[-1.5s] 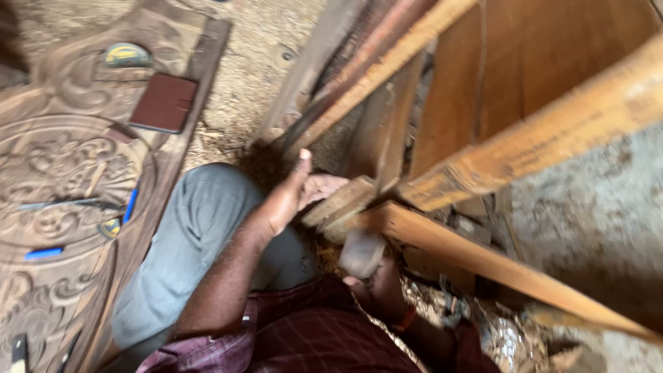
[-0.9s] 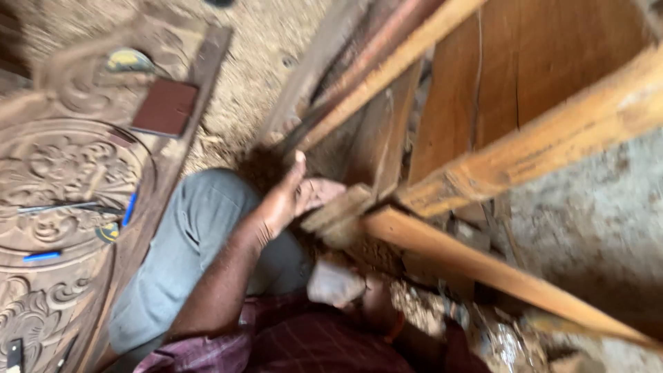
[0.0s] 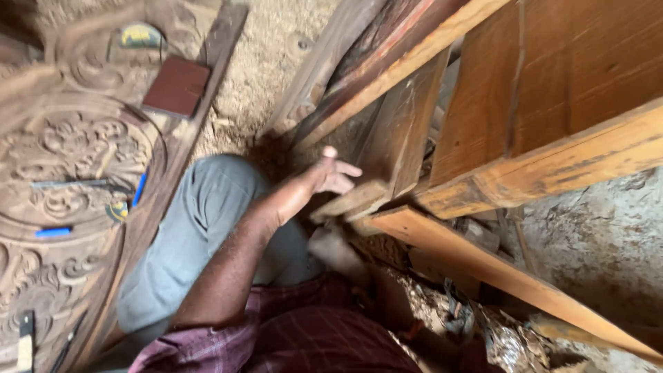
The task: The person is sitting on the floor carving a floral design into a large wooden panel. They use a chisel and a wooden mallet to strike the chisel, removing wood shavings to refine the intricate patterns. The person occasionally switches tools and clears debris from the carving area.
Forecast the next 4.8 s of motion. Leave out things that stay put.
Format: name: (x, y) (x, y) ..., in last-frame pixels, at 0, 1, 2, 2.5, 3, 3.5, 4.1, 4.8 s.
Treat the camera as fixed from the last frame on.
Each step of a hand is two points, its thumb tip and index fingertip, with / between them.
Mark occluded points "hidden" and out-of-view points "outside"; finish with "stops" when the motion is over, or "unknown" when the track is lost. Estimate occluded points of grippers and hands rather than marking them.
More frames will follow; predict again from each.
wooden mallet block: (338, 252) (360, 313) (359, 319) (359, 322) (372, 318) (351, 294) (302, 238) (256, 217)
flat steel blade with tape band: (25, 347) (25, 347) (25, 347) (25, 347) (25, 347) (25, 347) (25, 347) (52, 369)
left hand: (327, 154)/(358, 173) (385, 228)/(376, 222) (394, 185)/(394, 183) (410, 177)/(403, 172) (405, 196)/(400, 194) (303, 213)/(306, 199) outside (103, 363)/outside
right hand: (353, 290)/(362, 265) (363, 327)/(374, 318) (362, 332)/(378, 318) (365, 343)/(380, 323) (376, 352)/(398, 321) (394, 331)/(405, 298) (322, 275)/(325, 251) (264, 263)/(268, 246)

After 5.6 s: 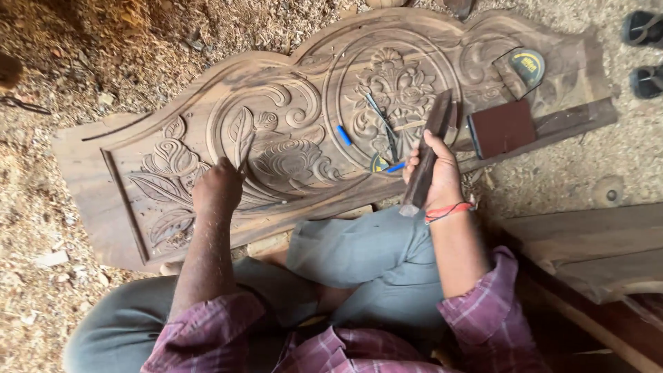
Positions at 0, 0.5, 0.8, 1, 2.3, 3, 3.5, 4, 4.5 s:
wooden mallet block: (427, 152) (422, 147) (428, 150) (428, 150) (409, 121) (405, 124) (404, 129) (405, 131) (407, 134)
thin dark metal chisel: (269, 194) (269, 194) (285, 189) (278, 183) (263, 119) (273, 130) (276, 131) (279, 131) (284, 131)
flat steel blade with tape band: (245, 157) (221, 187) (221, 187) (221, 187) (221, 187) (221, 187) hidden hidden hidden
left hand: (244, 172)/(227, 177) (275, 202)/(270, 191) (277, 198)/(271, 194) (274, 187)/(274, 177) (264, 130)/(263, 120) (275, 138)/(272, 132) (274, 137)/(272, 131) (277, 137)/(276, 131) (274, 133)/(278, 128)
right hand: (428, 131)/(421, 145) (417, 130)/(416, 138) (425, 131)/(422, 140) (424, 131)/(422, 143) (391, 153)/(400, 132) (389, 150)/(397, 128) stops

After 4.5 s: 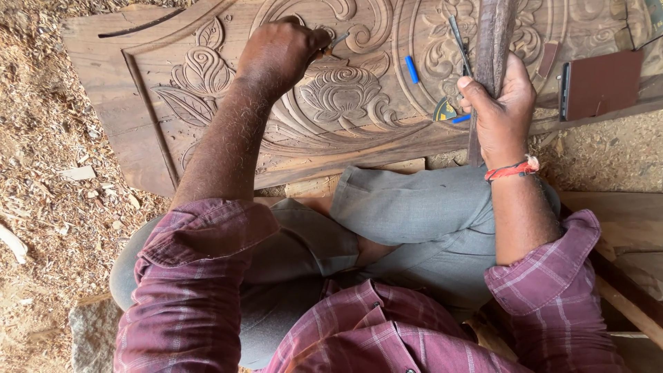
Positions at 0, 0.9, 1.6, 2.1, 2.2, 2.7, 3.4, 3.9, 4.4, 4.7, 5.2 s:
wooden mallet block: (492, 60) (492, 66) (374, 82) (385, 79) (403, 81) (408, 82) (409, 79) (393, 80) (384, 74) stops
thin dark metal chisel: (334, 42) (337, 43) (346, 53) (351, 56) (351, 55) (353, 55) (350, 49) (347, 49) (346, 44) (343, 45) (338, 45)
left hand: (315, 46)/(319, 40) (316, 47)/(321, 40) (323, 56)/(331, 52) (321, 56)/(328, 54) (326, 58)/(332, 54) (321, 49)/(328, 54) (322, 52)/(327, 52) (315, 52)/(321, 52) (323, 53)/(326, 49) (323, 54)/(326, 50) (316, 49)/(324, 48)
right hand: (464, 80)/(483, 47) (465, 78)/(485, 47) (342, 118)/(383, 86) (357, 107)/(396, 76) (372, 102)/(414, 77) (376, 99)/(413, 76) (381, 96)/(404, 70) (372, 109)/(392, 79) (367, 112)/(394, 73) (375, 115)/(399, 81) (371, 110)/(402, 70)

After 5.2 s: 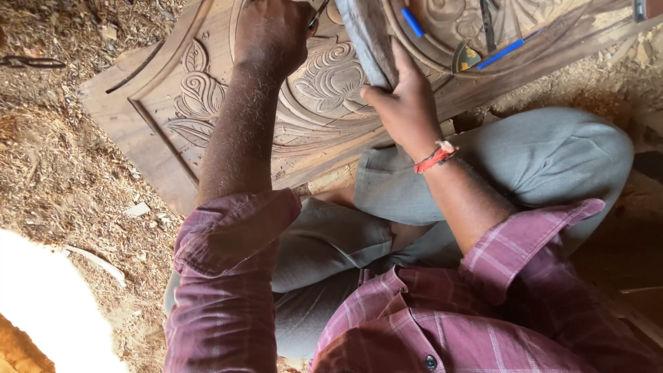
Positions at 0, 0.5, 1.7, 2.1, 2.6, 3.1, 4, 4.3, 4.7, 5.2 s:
wooden mallet block: (371, 44) (390, 45) (396, 39) (402, 35) (365, 41) (376, 30) (391, 5) (389, 5) (384, 8) (351, 12)
thin dark metal chisel: (319, 12) (315, 18) (312, 14) (307, 12) (305, 11) (297, 2) outside stops
left hand: (296, 26)/(305, 21) (291, 27)/(302, 24) (292, 29)/(294, 27) (292, 30)/(291, 25) (287, 28)/(287, 29) (283, 26)/(282, 22) (269, 23)/(273, 21) (268, 26)/(272, 24) stops
right hand: (364, 88)/(389, 30) (370, 69)/(409, 10) (375, 62)/(419, 5) (381, 55)/outside (367, 83)/(388, 5) (367, 65)/outside (369, 29)/outside (364, 22)/outside (360, 21)/outside (371, 56)/outside

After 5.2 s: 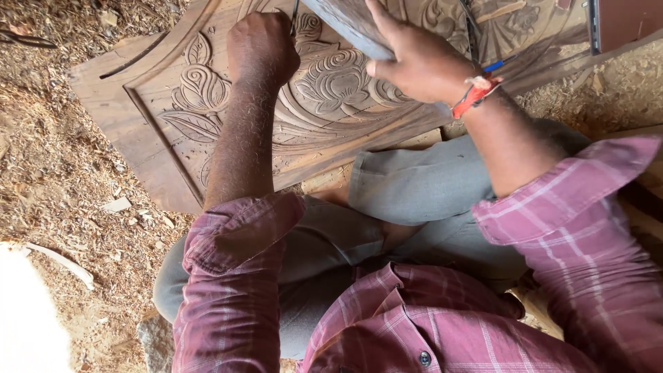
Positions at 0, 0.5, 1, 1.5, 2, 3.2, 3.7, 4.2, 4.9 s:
wooden mallet block: (354, 26) (368, 20) (379, 8) (343, 20) (350, 14) (350, 8) (352, 2) (328, 12) (318, 13)
thin dark metal chisel: (294, 15) (290, 13) (287, 14) (283, 12) (283, 14) (275, 12) (273, 13) (276, 19) (273, 22)
left hand: (271, 41)/(277, 40) (269, 43)/(269, 45) (270, 36)/(271, 43) (273, 38)/(272, 40) (270, 36)/(270, 44) (274, 36)/(269, 43) (272, 39)/(267, 45) (269, 43)/(266, 48) (269, 44)/(268, 51)
right hand: (370, 66)/outside (379, 56)/outside (360, 21)/outside (355, 61)/outside (363, 49)/(368, 3) (347, 34)/(355, 9) (343, 32)/(349, 1) (354, 41)/(355, 5) (344, 47)/(347, 9)

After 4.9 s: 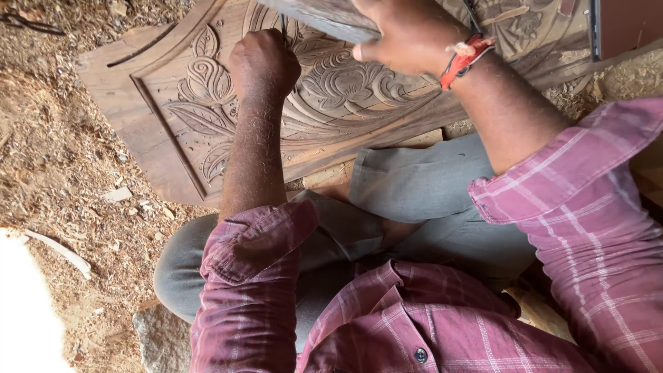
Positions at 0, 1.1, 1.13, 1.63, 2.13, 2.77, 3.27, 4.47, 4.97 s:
wooden mallet block: (329, 17) (327, 17) (319, 19) (333, 13) (353, 8) (334, 11) hidden (289, 25) hidden
thin dark metal chisel: (283, 25) (279, 27) (279, 30) (278, 28) (277, 30) (273, 33) (272, 35) (273, 51) (270, 50)
left hand: (278, 46)/(276, 53) (279, 47)/(275, 59) (279, 47)/(275, 60) (280, 50)/(276, 61) (281, 51)/(274, 63) (279, 58)/(277, 66) (284, 60)/(278, 68) (275, 63)/(275, 77) (279, 65)/(280, 79)
right hand: (354, 50)/(358, 15) (347, 54)/(343, 4) (347, 54)/(343, 4) (355, 41)/(374, 24) (337, 23)/(351, 10) (338, 37)/(353, 18) unknown

